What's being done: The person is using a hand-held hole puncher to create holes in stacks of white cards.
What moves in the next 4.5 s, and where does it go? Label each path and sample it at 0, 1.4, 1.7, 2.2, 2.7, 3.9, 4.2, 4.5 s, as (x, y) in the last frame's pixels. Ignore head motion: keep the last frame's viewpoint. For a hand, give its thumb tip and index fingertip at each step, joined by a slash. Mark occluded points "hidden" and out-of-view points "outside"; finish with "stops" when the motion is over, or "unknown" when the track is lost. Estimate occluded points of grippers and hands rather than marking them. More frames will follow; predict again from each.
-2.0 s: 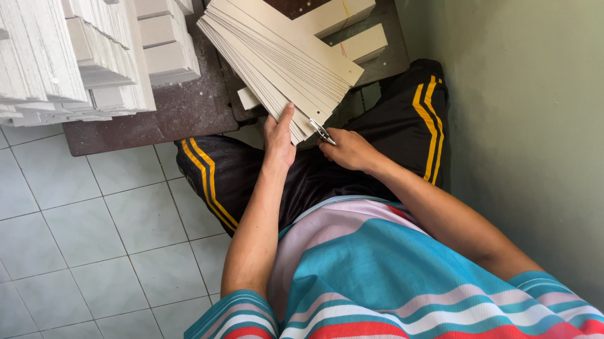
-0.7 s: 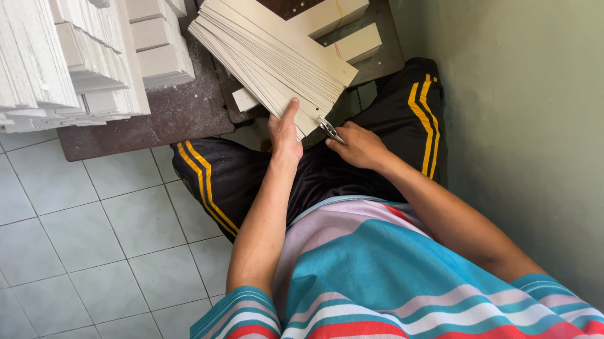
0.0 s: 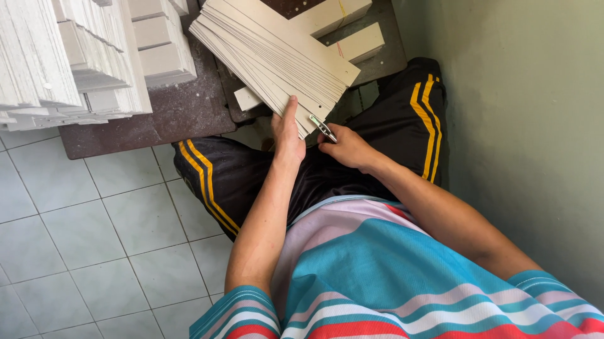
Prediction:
right hand: (319, 145)/(319, 143) (327, 139)/(332, 147) (320, 140)/(324, 147) (323, 143)/(321, 141) (330, 135)/(339, 132) (330, 142)/(333, 146) (325, 143)/(326, 149) (319, 141)/(322, 147)

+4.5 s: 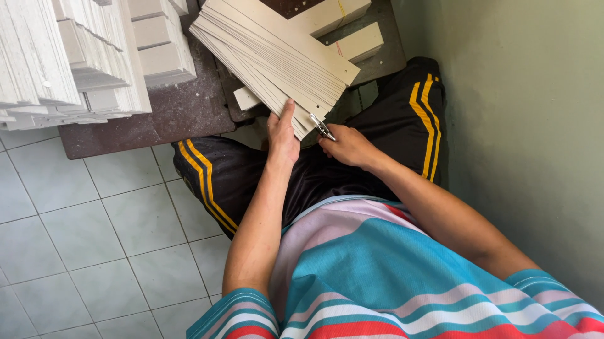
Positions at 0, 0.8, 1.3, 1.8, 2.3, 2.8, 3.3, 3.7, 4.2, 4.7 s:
metal hand-held hole puncher: (325, 130) (331, 118) (333, 128) (324, 128) (326, 124) (334, 123) (332, 130) (322, 130) (325, 126) (333, 122)
right hand: (320, 141)/(322, 146) (331, 131)/(341, 129) (331, 136)/(337, 142) (318, 142)/(320, 144) (323, 138)/(322, 134) (332, 135)/(332, 138) (327, 140)/(332, 146) (319, 143)/(320, 147) (323, 142)/(321, 138) (330, 135)/(330, 134)

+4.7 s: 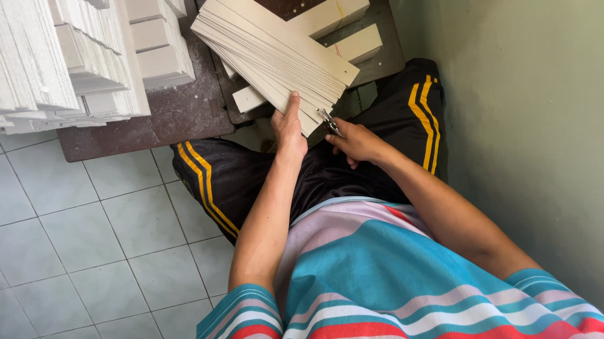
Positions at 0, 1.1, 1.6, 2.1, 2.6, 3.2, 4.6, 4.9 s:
metal hand-held hole puncher: (332, 124) (325, 134) (324, 129) (331, 122) (335, 130) (322, 133) (330, 133) (322, 132)
left hand: (296, 95)/(293, 98) (286, 106)/(287, 105) (290, 100)/(290, 100) (297, 100)/(293, 98) stops
right hand: (329, 137)/(329, 136) (321, 143)/(324, 148) (321, 145)/(319, 142) (329, 133)/(339, 136) (332, 139)/(341, 143) (319, 144)/(324, 148) (326, 145)/(334, 147) (317, 144)/(321, 150)

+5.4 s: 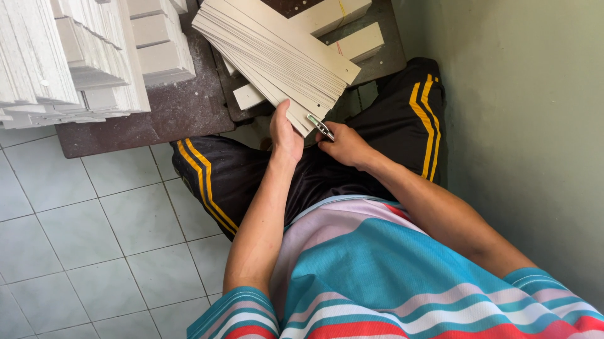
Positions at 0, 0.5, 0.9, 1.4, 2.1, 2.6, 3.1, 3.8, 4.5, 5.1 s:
metal hand-held hole puncher: (322, 128) (331, 119) (339, 126) (338, 128) (322, 130) (323, 126) (327, 121) (326, 132) (321, 127) (330, 123)
left hand: (290, 98)/(290, 95) (298, 95)/(295, 94) (278, 90)/(285, 89) (282, 99)/(288, 96) (285, 100)/(286, 100) (288, 98)/(288, 94) (288, 103)/(287, 102) (291, 98)/(286, 99) (288, 96)/(288, 93) (294, 96)/(290, 97)
right hand: (318, 144)/(317, 140) (330, 131)/(338, 132) (336, 137)/(339, 141) (338, 138)/(343, 142) (321, 142)/(324, 145) (321, 142)/(319, 139) (328, 134)/(337, 132) (322, 143)/(327, 147) (318, 143)/(316, 139) (330, 137)/(330, 136)

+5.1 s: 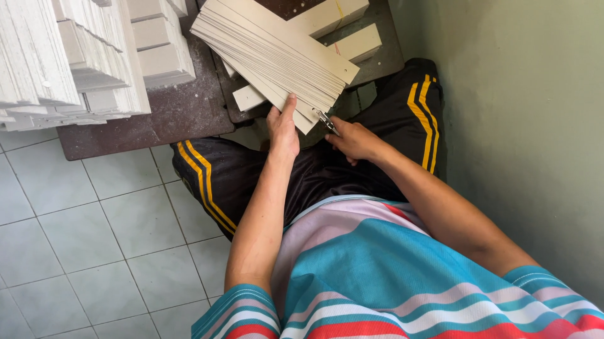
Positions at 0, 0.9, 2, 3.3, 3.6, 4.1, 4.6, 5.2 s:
metal hand-held hole puncher: (329, 123) (329, 131) (320, 128) (317, 131) (317, 130) (320, 127) (327, 128) (315, 133)
left hand: (293, 96)/(290, 97) (279, 102)/(282, 101) (281, 95)/(286, 97) (287, 101)/(286, 102) (289, 99)/(288, 100) (284, 100)/(286, 99) (288, 97)/(290, 99) (288, 96)/(289, 99)
right hand: (329, 137)/(329, 136) (327, 141)/(333, 144) (317, 144)/(316, 141) (315, 142)/(320, 146) (311, 145)/(314, 142) (318, 141)/(318, 138) (325, 140)/(331, 144) (314, 144)/(323, 148)

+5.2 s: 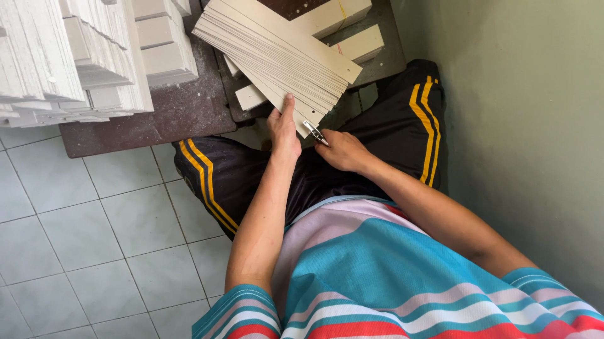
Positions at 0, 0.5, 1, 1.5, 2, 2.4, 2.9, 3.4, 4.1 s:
stack of long white cards: (277, 63) (279, 63) (278, 63) (279, 60) (271, 48) (270, 40) (279, 44) (272, 45) outside
metal hand-held hole puncher: (317, 134) (319, 134) (319, 133) (334, 133) (348, 71) (316, 117) (363, 107) (364, 95) (363, 96)
left hand: (291, 97)/(291, 99) (291, 95)/(291, 97) (288, 94)/(291, 99) (284, 93)/(285, 96) (300, 83)/(273, 96) (297, 94)/(267, 84) (269, 98)/(250, 87) (273, 72)/(256, 53) (277, 41)/(263, 31)
right hand: (316, 145)/(325, 149) (316, 149)/(315, 145) (316, 145)/(330, 148) (335, 148)/(341, 148) (335, 76)/(331, 83) (309, 127)/(301, 124) (356, 114)/(355, 115) (355, 98)/(351, 103) (354, 97)/(350, 104)

